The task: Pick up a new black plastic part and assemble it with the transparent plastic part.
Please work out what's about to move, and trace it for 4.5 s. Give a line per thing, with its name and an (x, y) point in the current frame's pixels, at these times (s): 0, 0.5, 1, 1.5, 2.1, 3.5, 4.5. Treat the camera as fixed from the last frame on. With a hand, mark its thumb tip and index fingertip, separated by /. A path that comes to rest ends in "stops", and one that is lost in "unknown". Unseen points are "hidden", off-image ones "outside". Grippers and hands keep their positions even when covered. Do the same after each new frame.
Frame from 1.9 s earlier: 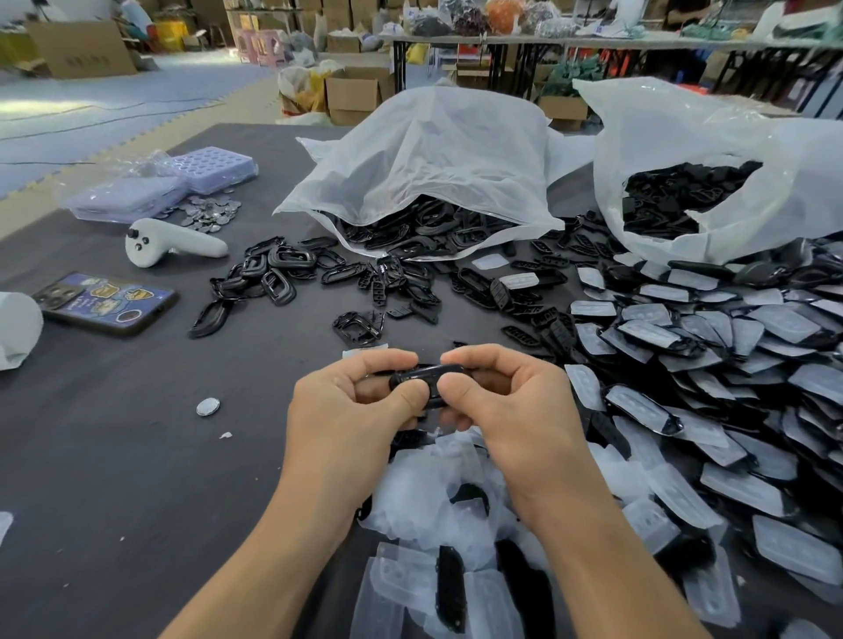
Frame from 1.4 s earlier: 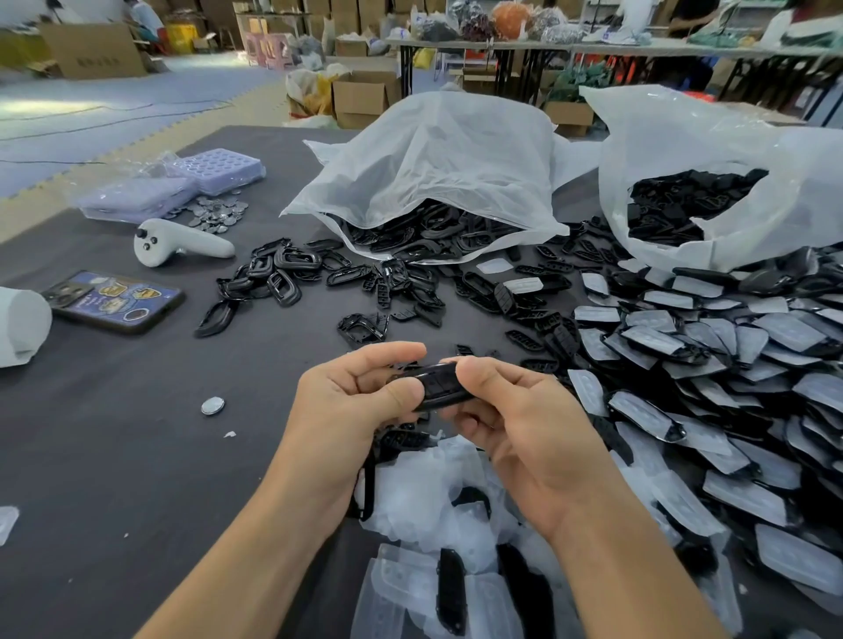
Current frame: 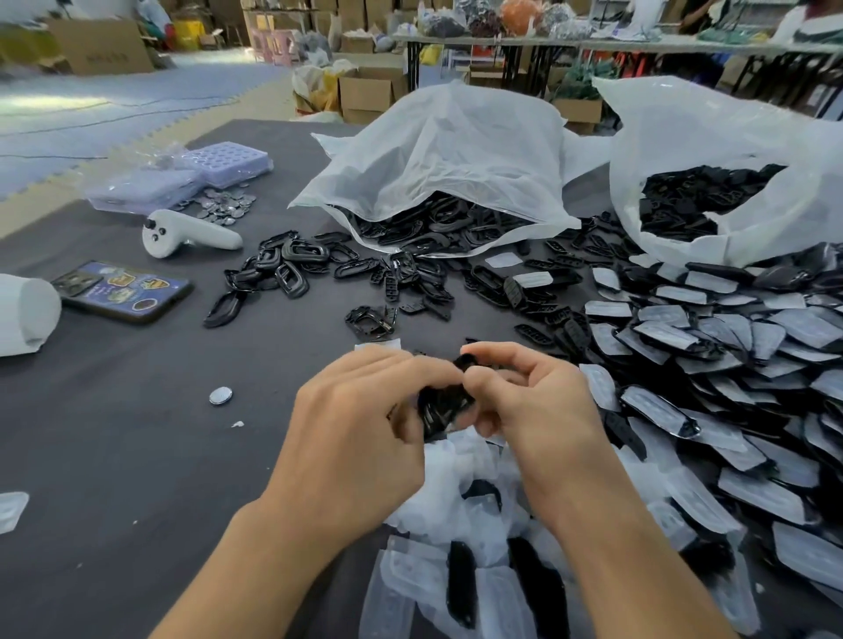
black plastic key shell: (444, 397) (362, 364) (315, 339) (410, 381) (406, 374) (427, 374) (437, 378)
translucent plastic cover: (378, 345) (378, 345) (353, 316) (459, 347) (412, 380) (425, 372) (440, 376)
left hand: (391, 408)/(458, 365) (357, 365)/(366, 340) (309, 339)/(302, 320) (411, 379)/(427, 337) (418, 369)/(416, 342) (421, 373)/(434, 345) (424, 368)/(440, 359)
right hand: (465, 380)/(459, 359) (432, 371)/(421, 362) (382, 322)/(374, 328) (461, 338)/(458, 350) (409, 369)/(414, 373) (430, 375)/(443, 369) (459, 373)/(437, 357)

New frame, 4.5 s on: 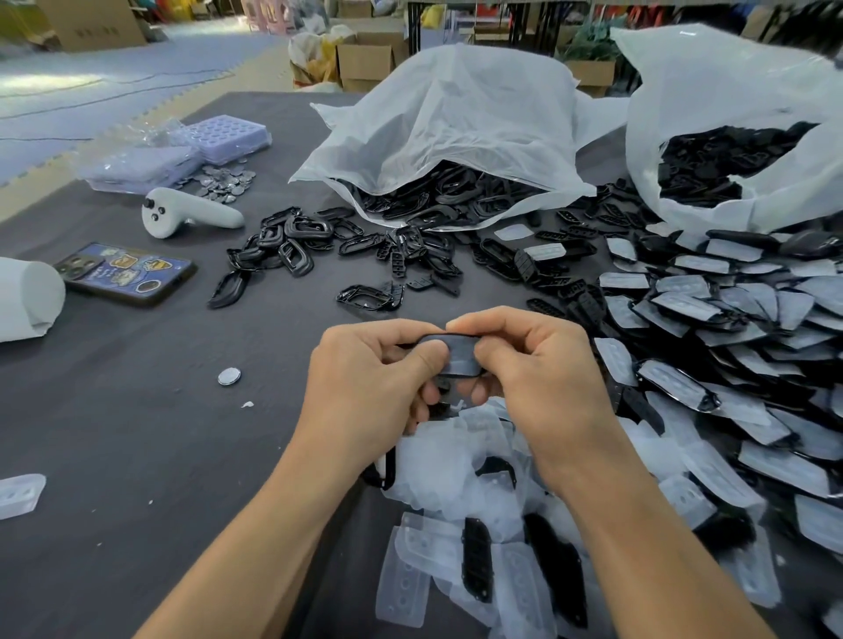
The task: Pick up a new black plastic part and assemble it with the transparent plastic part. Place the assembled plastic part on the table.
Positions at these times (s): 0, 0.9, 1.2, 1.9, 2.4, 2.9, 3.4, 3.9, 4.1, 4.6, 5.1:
black plastic key shell: (449, 356) (466, 350) (541, 321) hidden hidden hidden hidden hidden hidden hidden hidden
translucent plastic cover: (453, 354) (462, 350) (534, 318) hidden hidden hidden hidden hidden hidden hidden hidden
black plastic oval frame: (361, 244) (361, 244) (361, 244) (361, 244) (359, 246) (340, 297) (364, 314) (384, 305) (392, 308) (422, 327) (436, 347)
black plastic button insert: hidden hidden hidden hidden hidden hidden hidden (461, 293) (430, 337) (419, 333) hidden
left hand: (435, 346)/(451, 337) (427, 341)/(463, 329) (414, 306)/(436, 296) (376, 261)/(363, 234) (366, 249)/(372, 251) (355, 300)/(359, 278) (354, 336)/(351, 285) (375, 319)/(373, 290) (395, 327)/(387, 287) (415, 319)/(426, 313) (438, 334)/(445, 332)
right hand: (472, 350)/(449, 334) (450, 374)/(452, 329) (530, 342)/(534, 300) (438, 281)/(429, 253) (440, 283)/(436, 276) (455, 314)/(456, 326) (431, 304)/(413, 291) (461, 293)/(475, 279) (436, 345)/(449, 333) (456, 338)/(452, 332) (437, 350)/(446, 362)

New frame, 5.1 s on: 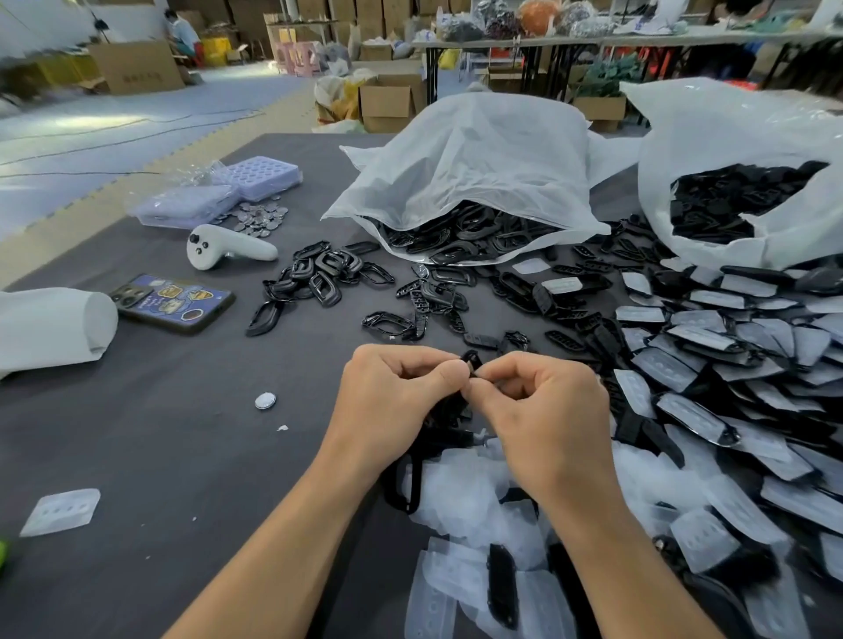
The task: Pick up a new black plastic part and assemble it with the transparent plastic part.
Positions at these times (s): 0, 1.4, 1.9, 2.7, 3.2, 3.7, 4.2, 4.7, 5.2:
black plastic oval frame: (461, 375) (457, 375) (408, 367) (463, 408) (456, 402) (463, 384) (495, 381) (487, 374) (482, 373)
black plastic button insert: hidden (459, 383) (410, 368) (462, 408) (455, 401) hidden hidden hidden hidden
translucent plastic cover: hidden hidden hidden (506, 365) (492, 387) (473, 374) (492, 373) (499, 377) (483, 375)
left hand: (463, 363)/(469, 362) (465, 360)/(476, 382) (403, 358)/(420, 332) (473, 398)/(503, 366) (455, 389)/(480, 383) (471, 367)/(480, 353) (477, 386)/(498, 335) (472, 385)/(492, 337) (480, 383)/(501, 339)
right hand: (462, 378)/(470, 390) (468, 366)/(474, 376) (480, 426)/(473, 424) (520, 359)/(518, 359) (498, 391)/(505, 393) (466, 368)/(467, 367) (489, 362)/(489, 358) (495, 362)/(493, 367) (488, 354)/(493, 363)

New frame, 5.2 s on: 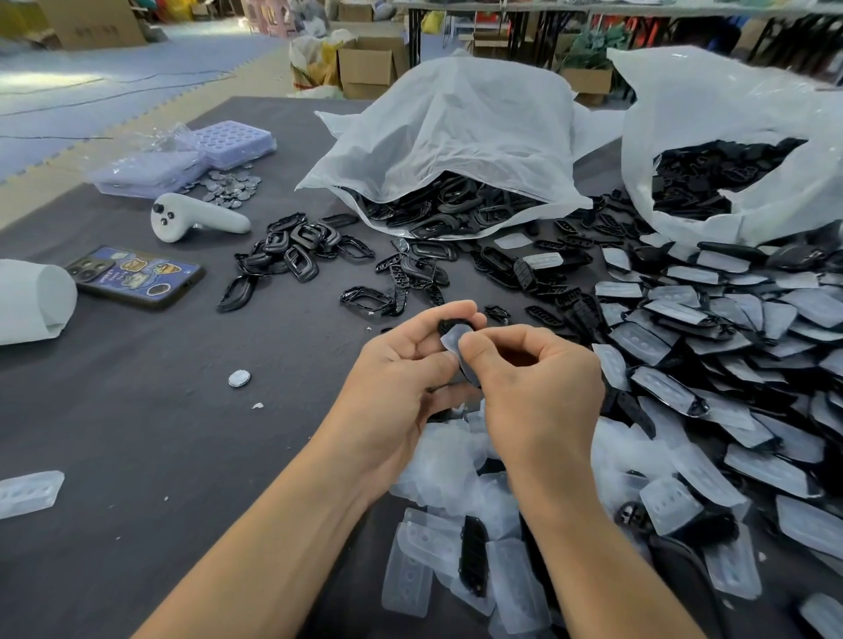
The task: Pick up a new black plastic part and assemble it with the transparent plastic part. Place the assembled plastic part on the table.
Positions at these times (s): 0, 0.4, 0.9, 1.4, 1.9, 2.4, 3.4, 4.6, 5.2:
left hand: (458, 360)/(480, 315) (460, 362)/(484, 318) (455, 358)/(472, 325) (430, 346)/(459, 334) (433, 353)/(459, 345) (440, 366)/(464, 350) (431, 342)/(447, 336) (443, 342)/(450, 340) (367, 313)/(376, 287)
right hand: (466, 331)/(472, 339) (464, 325)/(484, 347) (466, 331)/(483, 344) (461, 348)/(461, 343) (463, 351)/(462, 341) (462, 357)/(457, 340) (472, 348)/(460, 342) (462, 384)/(457, 341) (473, 327)/(462, 304)

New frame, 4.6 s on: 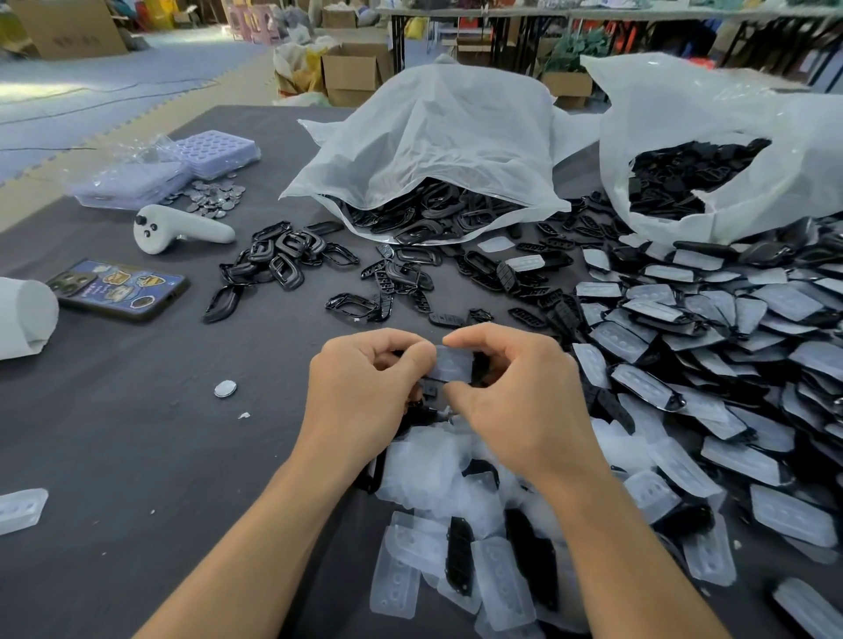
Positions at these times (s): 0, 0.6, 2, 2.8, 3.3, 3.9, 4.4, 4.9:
black plastic oval frame: (353, 308) (355, 307) (436, 353) (440, 346) (383, 321) (436, 347) (449, 376) (445, 364)
black plastic button insert: (447, 320) (447, 319) (463, 344) (446, 349) hidden hidden (449, 373) (446, 364)
left hand: (427, 345)/(435, 344) (353, 319)/(362, 293) (421, 355)/(429, 346) (422, 350)/(435, 345) (369, 327)/(377, 328) (413, 352)/(427, 340) (422, 374)/(449, 356) (431, 369)/(435, 346)
right hand: (448, 386)/(441, 344) (458, 330)/(447, 307) (464, 350)/(454, 328) (466, 361)/(450, 338) (448, 373)/(434, 335) (462, 361)/(457, 331) (466, 391)/(440, 352) (465, 360)/(466, 323)

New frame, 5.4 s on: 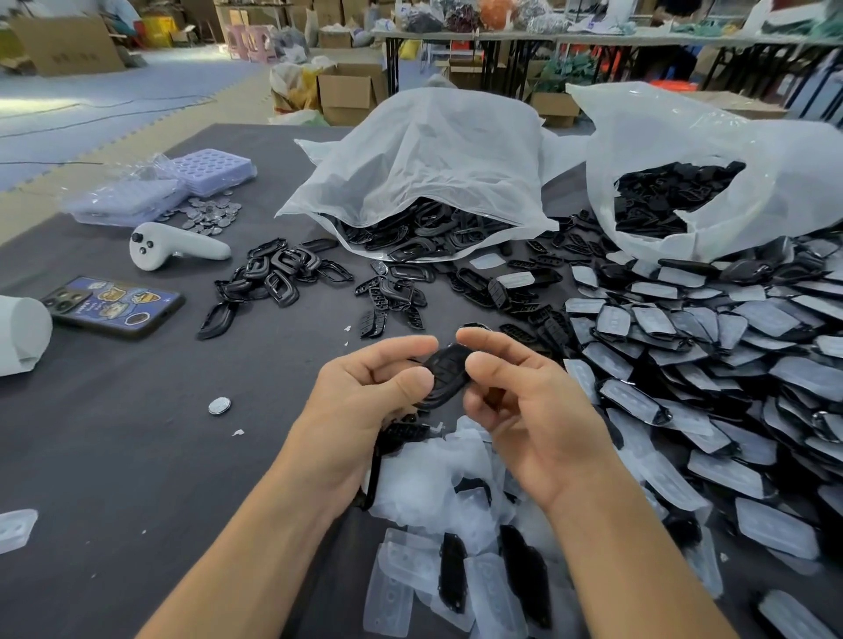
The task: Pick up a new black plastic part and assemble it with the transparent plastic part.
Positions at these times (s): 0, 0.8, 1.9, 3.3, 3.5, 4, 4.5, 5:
black plastic oval frame: (443, 375) (453, 384) (414, 391) (428, 390) (422, 381) (429, 381) (436, 404) (444, 397)
black plastic button insert: (443, 375) hidden (415, 392) (429, 390) (424, 381) hidden hidden hidden
translucent plastic cover: hidden hidden (485, 374) (457, 371) (451, 357) (417, 420) (437, 401) (440, 396)
left hand: (433, 378)/(438, 343) (459, 384)/(461, 377) (411, 383)/(416, 359) (435, 395)/(436, 371) (424, 379)/(433, 362) (423, 392)/(434, 368) (439, 399)/(449, 380) (431, 385)/(450, 384)
right hand: (457, 368)/(452, 341) (467, 374)/(487, 370) (502, 374)/(486, 375) (451, 368)/(453, 354) (455, 359)/(454, 361) (433, 406)/(434, 421) (438, 376)/(452, 397) (446, 370)/(444, 370)

